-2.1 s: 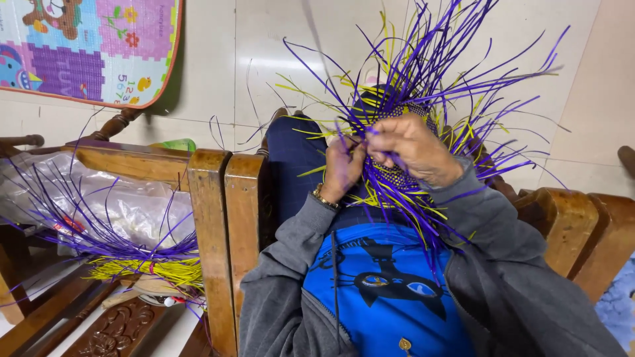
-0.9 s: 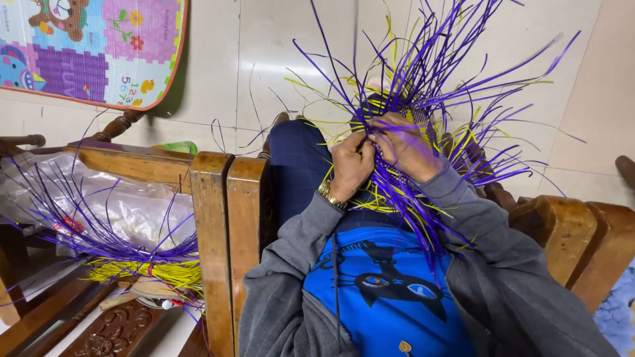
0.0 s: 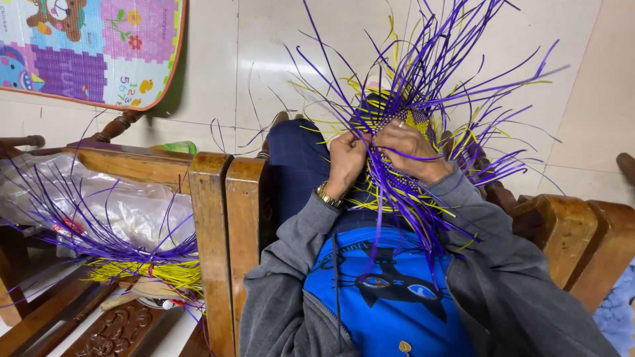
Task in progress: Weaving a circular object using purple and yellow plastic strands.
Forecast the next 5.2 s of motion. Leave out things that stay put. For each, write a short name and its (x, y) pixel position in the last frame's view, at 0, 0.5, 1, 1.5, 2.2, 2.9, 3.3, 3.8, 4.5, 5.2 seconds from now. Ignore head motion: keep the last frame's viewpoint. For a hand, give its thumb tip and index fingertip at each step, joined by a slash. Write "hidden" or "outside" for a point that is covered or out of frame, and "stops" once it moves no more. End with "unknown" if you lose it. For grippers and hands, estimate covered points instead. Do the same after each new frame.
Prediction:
purple and yellow woven piece with loose strands: (399, 148) (401, 148) (399, 148) (400, 149) (388, 150) (378, 153) (382, 153) stops
left hand: (368, 136)/(372, 141) (367, 139)/(369, 142) (378, 137)/(373, 134) (365, 139)/(365, 135) (351, 152)/(356, 153) (348, 155)/(353, 153) (349, 155)/(355, 152) (344, 161)/(351, 154) (355, 157)/(358, 153) (353, 156)/(359, 152)
right hand: (377, 145)/(371, 146) (378, 133)/(373, 128) (382, 145)/(372, 145) (370, 147)/(371, 144) (367, 152)/(359, 140) (344, 148)/(343, 146) (354, 163)/(352, 158) (354, 160)/(354, 157) stops

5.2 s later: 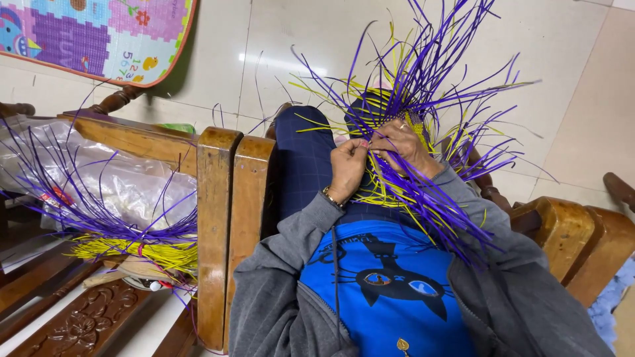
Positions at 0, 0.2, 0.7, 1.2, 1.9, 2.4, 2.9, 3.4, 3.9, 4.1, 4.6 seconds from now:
left hand: (363, 145)/(369, 143) (370, 144)/(371, 146) (360, 146)/(367, 142) (361, 137)/(363, 136) (360, 137)/(366, 133) (363, 139)/(368, 137) (365, 138)/(373, 137) (365, 135)/(366, 138) (368, 137)/(369, 132) (368, 137)/(373, 128) (369, 125)/(364, 134)
right hand: (372, 148)/(369, 148) (369, 137)/(372, 138) (366, 151)/(371, 148) (364, 133)/(361, 129) (369, 133)/(363, 128) (378, 136)/(369, 138) (362, 137)/(360, 135) (379, 149)/(369, 154) (378, 135)/(368, 124) (379, 133)/(366, 126) (347, 181)/(346, 184)

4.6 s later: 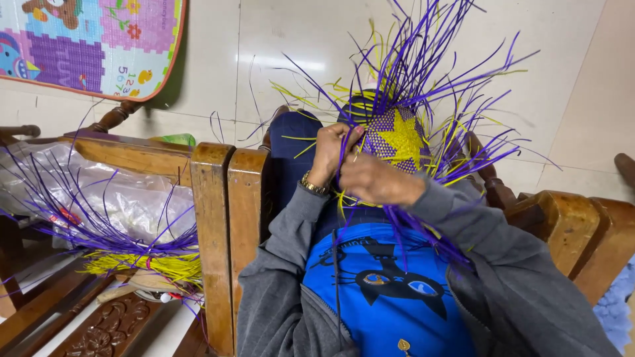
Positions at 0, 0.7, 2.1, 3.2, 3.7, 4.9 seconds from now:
left hand: (362, 128)/(357, 137) (374, 122)/(363, 132) (354, 134)/(357, 139) (357, 146)/(363, 143) (359, 150)/(363, 149) (359, 148)/(357, 156)
right hand: (342, 188)/(340, 191) (364, 158)/(380, 129) (367, 163)/(371, 124) (370, 144)/(360, 144) (372, 162)/(379, 165) (353, 145)/(357, 142)

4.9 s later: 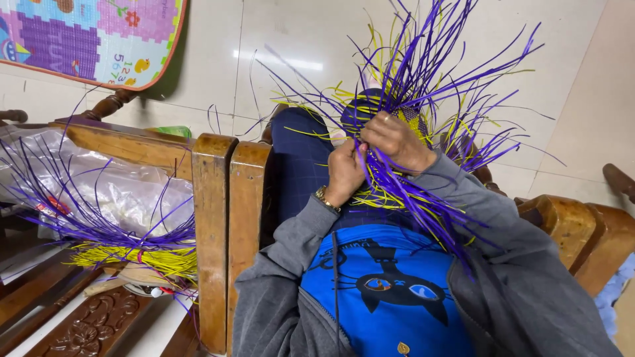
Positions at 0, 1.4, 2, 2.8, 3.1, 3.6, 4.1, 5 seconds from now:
left hand: (363, 145)/(361, 153) (366, 137)/(366, 136) (366, 138)/(367, 141) (372, 137)/(373, 133) (370, 130)/(370, 139) (361, 141)/(360, 145) (357, 148)/(361, 148) (363, 137)/(368, 133)
right hand: (359, 141)/(363, 139) (369, 131)/(362, 129) (370, 131)/(364, 130) (383, 131)/(371, 128) (370, 138)/(368, 139) (380, 133)/(373, 127) (368, 140)/(363, 136) (371, 127)/(369, 128)

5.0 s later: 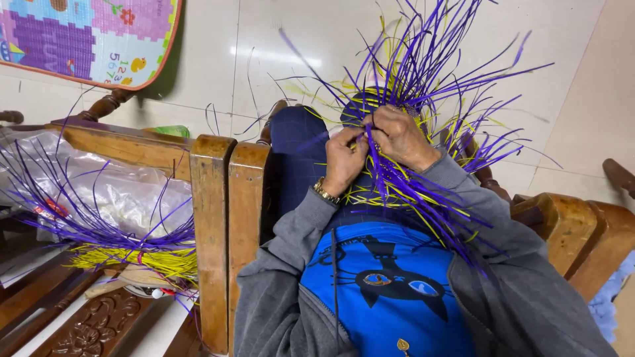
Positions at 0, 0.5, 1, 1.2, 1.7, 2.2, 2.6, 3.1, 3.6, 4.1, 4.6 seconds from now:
purple and yellow woven piece with loose strands: (396, 142) (400, 143) (399, 142) (402, 143) (401, 143) (402, 144) stops
left hand: (362, 137)/(367, 133) (371, 137)/(375, 141) (367, 137)/(371, 141) (373, 137)/(372, 140) (368, 131)/(376, 128) (371, 135)/(377, 138) (378, 132)/(381, 136) (381, 141)/(385, 142) (376, 139)/(379, 140) (376, 145)/(376, 149) (365, 142)/(368, 146)
right hand: (371, 127)/(368, 128) (367, 139)/(369, 133) (380, 147)/(369, 141) (381, 133)/(379, 129) (378, 127)/(374, 127) (384, 135)/(379, 134) (388, 148)/(390, 155) (383, 133)/(378, 139) (411, 171)/(411, 180) (386, 143)/(381, 145) (383, 131)/(376, 126)

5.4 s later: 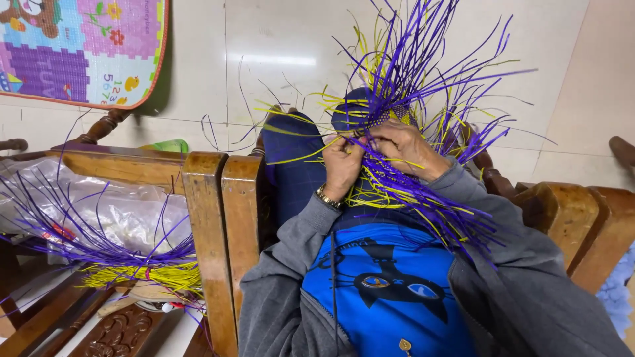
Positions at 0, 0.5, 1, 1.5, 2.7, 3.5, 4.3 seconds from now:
right hand: (375, 139)/(366, 135) (357, 147)/(356, 150) (368, 145)/(357, 140) (352, 137)/(351, 133) (365, 144)/(361, 146) (361, 143)/(358, 140) (357, 130)/(354, 129)

